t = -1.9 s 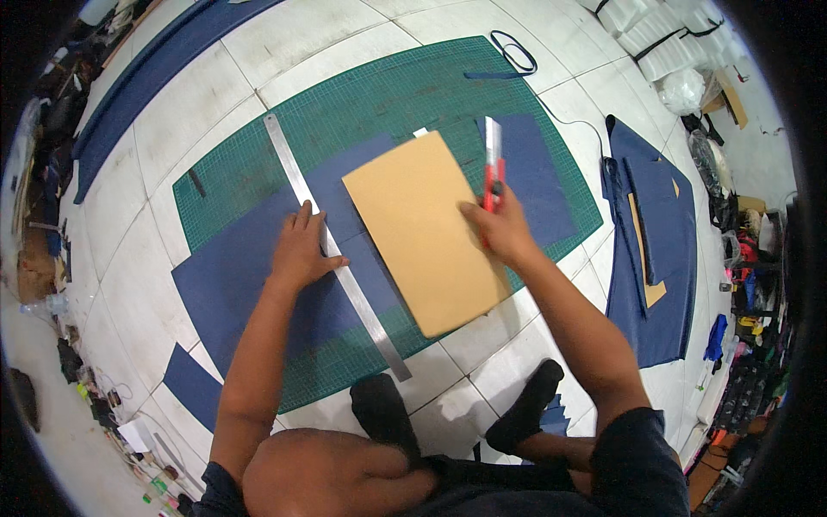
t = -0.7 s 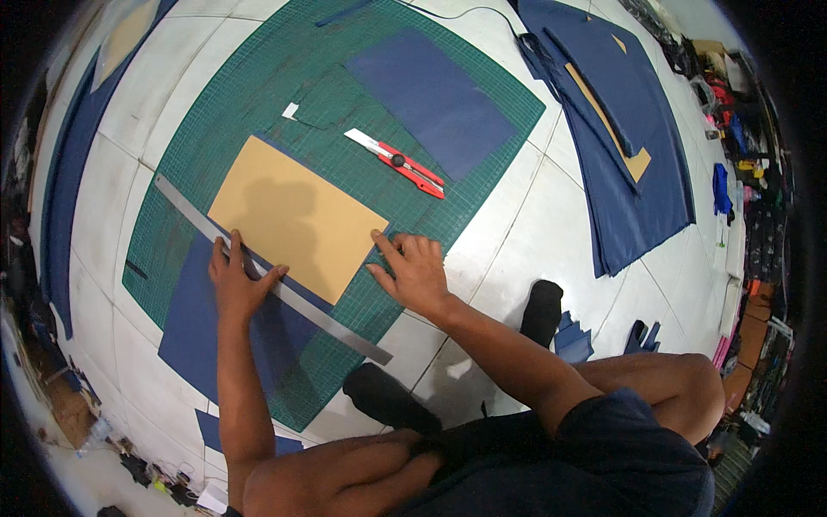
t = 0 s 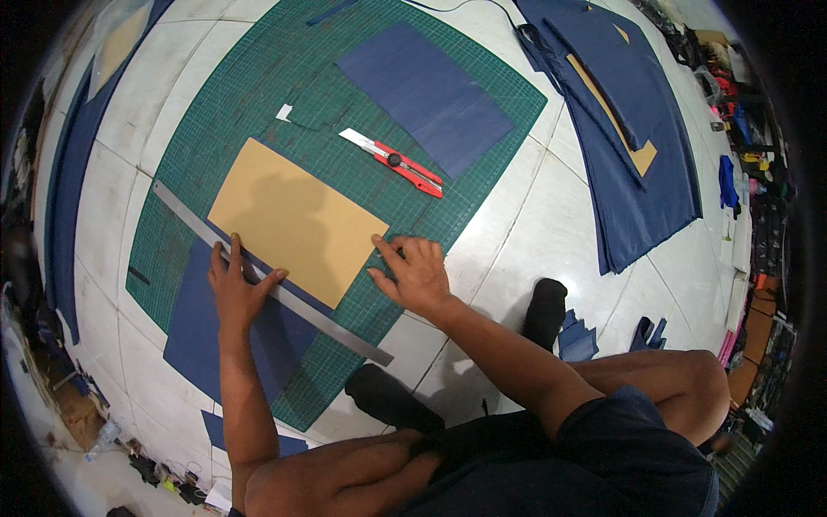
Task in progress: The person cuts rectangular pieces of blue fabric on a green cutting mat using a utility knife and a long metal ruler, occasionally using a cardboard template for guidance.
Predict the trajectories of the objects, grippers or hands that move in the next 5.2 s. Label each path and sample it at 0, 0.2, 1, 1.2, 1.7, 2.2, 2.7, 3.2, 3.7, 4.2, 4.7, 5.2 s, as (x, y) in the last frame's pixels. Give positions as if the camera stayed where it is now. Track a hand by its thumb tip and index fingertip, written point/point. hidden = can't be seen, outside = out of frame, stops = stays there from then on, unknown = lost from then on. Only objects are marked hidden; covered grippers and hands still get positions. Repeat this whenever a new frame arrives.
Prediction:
tan cardboard template: (297, 222) (298, 223) (297, 220) (298, 219) (296, 222) (287, 226) (287, 226) (287, 226) (287, 226) (371, 264) (411, 289) (411, 289)
red utility knife: (394, 162) (394, 162) (394, 162) (394, 162) (394, 162) (394, 162) (394, 162) (394, 162) (394, 162) (394, 162) (388, 149) (233, 226)
long metal ruler: (264, 279) (263, 282) (262, 279) (263, 279) (262, 279) (267, 271) (266, 266) (265, 259) stops
right hand: (375, 273)/(378, 239) (376, 275)/(378, 240) (380, 272)/(381, 238) (380, 273)/(383, 238) (374, 268)/(375, 233) (309, 249)/(243, 215) (311, 247)/(245, 214) (311, 246)/(244, 214) (312, 246)/(242, 215) (382, 294)/(328, 255) (375, 172)/(390, 144) (254, 242)/(257, 228)

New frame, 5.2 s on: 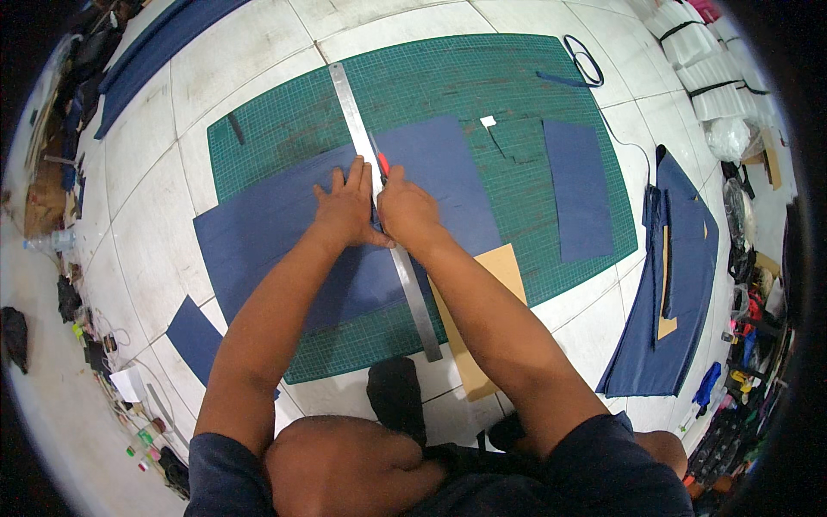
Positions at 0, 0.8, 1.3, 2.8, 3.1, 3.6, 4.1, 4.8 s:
tan cardboard template: (488, 319) (488, 319) (488, 319) (488, 319) (494, 318) (521, 325) stops
red utility knife: (384, 165) (406, 238) (465, 311) (614, 170) (484, 297) (460, 257) (383, 191) (381, 183)
long metal ruler: (384, 213) (390, 217) (402, 230) (459, 220) (487, 239) (377, 254) (413, 253) (427, 254)
large blue fabric sheet: (346, 226) (346, 226) (346, 226) (346, 226) (346, 226) (346, 226) (332, 256) (339, 250)
blue fabric rectangle: hidden hidden (450, 195) (571, 184) stops
left hand: (386, 249)/(365, 165) (383, 247)/(363, 162) (382, 247)/(361, 162) (373, 247)/(360, 163) (380, 239)/(367, 168) (353, 243)/(334, 176) (340, 242)/(327, 176) (274, 250)/(248, 231)
right hand: (389, 192)/(397, 184) (408, 265)/(418, 252) (465, 335)/(476, 325) (592, 192)/(610, 185) (490, 304)/(500, 290) (453, 278)/(464, 266) (375, 223)/(391, 208) (381, 211)/(392, 199)

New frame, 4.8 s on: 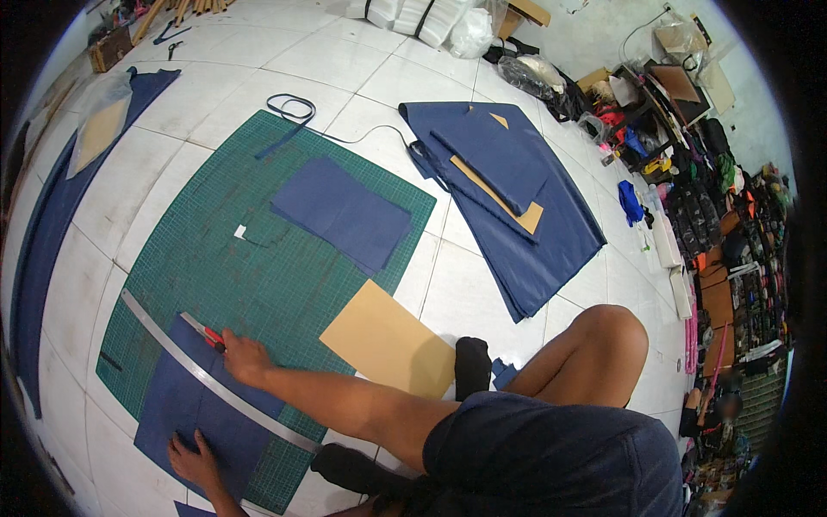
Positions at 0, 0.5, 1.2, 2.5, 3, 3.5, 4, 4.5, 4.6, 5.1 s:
tan cardboard template: (389, 340) (389, 340) (389, 340) (390, 347) (381, 347) (259, 306) (257, 320) stops
red utility knife: (209, 335) (231, 284) (261, 259) (378, 268) (398, 282) (256, 228) (246, 252) (250, 246) (248, 245) (242, 246)
long metal ruler: (208, 380) (208, 380) (208, 380) (208, 380) (207, 372) (200, 374) (188, 366) (193, 355) (193, 353) (207, 348)
large blue fabric sheet: (211, 403) (227, 370) (229, 360) (229, 367) (210, 386) stops
left hand: (194, 432)/(170, 431) (216, 411)/(189, 403) (226, 387)/(200, 379) (241, 359)/(198, 343) (259, 360)/(204, 325) (255, 371)/(200, 336) (252, 379)/(197, 342) (253, 376)/(195, 339) (252, 376)/(194, 339) (245, 378)/(197, 336)
right hand: (227, 353)/(227, 339) (249, 309)/(248, 292) (268, 286)/(272, 265) (373, 300)/(383, 280) (393, 314)/(398, 295) (255, 264)/(259, 244) (250, 279)/(255, 262) (249, 274)/(261, 257) (248, 274)/(259, 256) (246, 276)/(254, 255)

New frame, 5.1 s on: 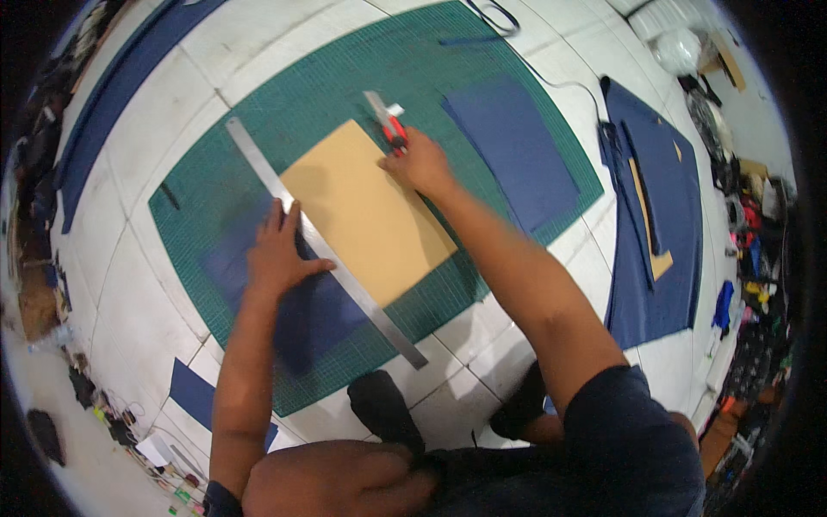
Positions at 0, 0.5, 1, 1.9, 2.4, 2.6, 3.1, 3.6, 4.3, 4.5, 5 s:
tan cardboard template: (367, 212) (373, 218) (379, 215) (377, 198) (381, 185) stops
red utility knife: (392, 129) (381, 129) (379, 131) (407, 116) (314, 197) (306, 194) (301, 205) (422, 341) (384, 280) (394, 261) (419, 279)
long metal ruler: (319, 247) (334, 251) (336, 250) (315, 249) (314, 247) (315, 246) (315, 246) (319, 244) stops
right hand: (381, 163)/(400, 144) (376, 168)/(390, 143) (377, 170)/(391, 147) (401, 139)/(419, 128) (328, 226)/(336, 207) (316, 221)/(324, 206) (315, 230)/(321, 218) (432, 360)/(440, 352) (409, 289)/(394, 263) (406, 274)/(407, 254) (407, 298)/(419, 283)

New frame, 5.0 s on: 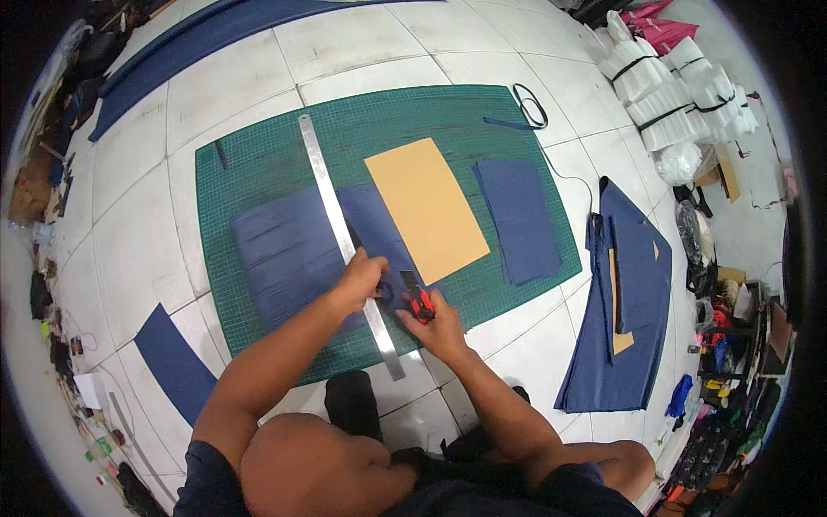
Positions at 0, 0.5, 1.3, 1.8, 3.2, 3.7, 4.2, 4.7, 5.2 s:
red utility knife: (419, 300) (503, 242) (395, 308) (461, 242) (477, 250) (471, 261) (474, 272) stops
long metal ruler: (346, 249) (346, 249) (346, 249) (346, 249) (346, 249) (346, 249) (340, 248) (308, 245) (310, 243)
blue fabric rectangle: (517, 220) (514, 217) (406, 260) (337, 249) (161, 348) stops
left hand: (383, 262)/(379, 259) (377, 268)/(373, 255) (384, 259)/(385, 263) (309, 274)/(299, 230) (298, 301)/(291, 256) (309, 307)/(303, 250) (310, 307)/(305, 250) (307, 307)/(300, 249) (306, 308)/(295, 251)
right hand: (404, 313)/(417, 303) (502, 267)/(513, 251) (402, 325)/(413, 309) (450, 255)/(460, 240) (467, 266)/(480, 255) (433, 286)/(454, 274) (365, 340)/(374, 314) (350, 338)/(353, 312) (342, 249)/(357, 238)

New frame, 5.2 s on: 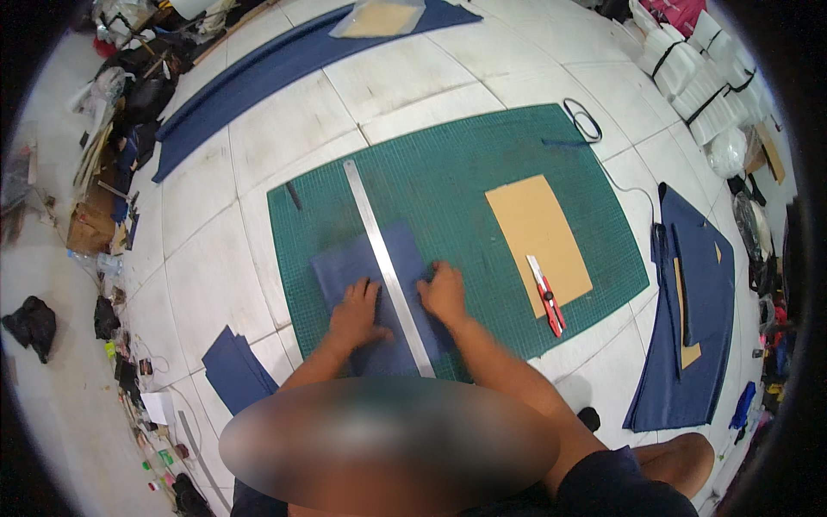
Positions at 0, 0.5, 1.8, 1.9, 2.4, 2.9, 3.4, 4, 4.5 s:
tan cardboard template: (540, 244) (540, 244) (537, 245) (542, 245) (583, 190) (443, 277) (446, 278) stops
long metal ruler: (388, 274) (388, 274) (402, 293) (406, 292) (396, 294) (398, 294) (406, 290) (413, 297) (413, 297)
large blue fabric sheet: (381, 300) (394, 299) (401, 296) stops
left hand: (388, 339)/(376, 286) (382, 329)/(359, 288) (409, 323)/(397, 273) (411, 322)/(397, 272) (407, 321)/(390, 272) (408, 302)/(387, 266) (417, 316)/(394, 268) stops
right hand: (421, 282)/(434, 270) (435, 271)/(440, 270) (559, 262)/(586, 258) (561, 260)/(586, 259) (593, 210)/(593, 197) (481, 286)/(489, 277) (485, 301)/(504, 287) (491, 324)/(515, 313) (492, 323)/(509, 316)

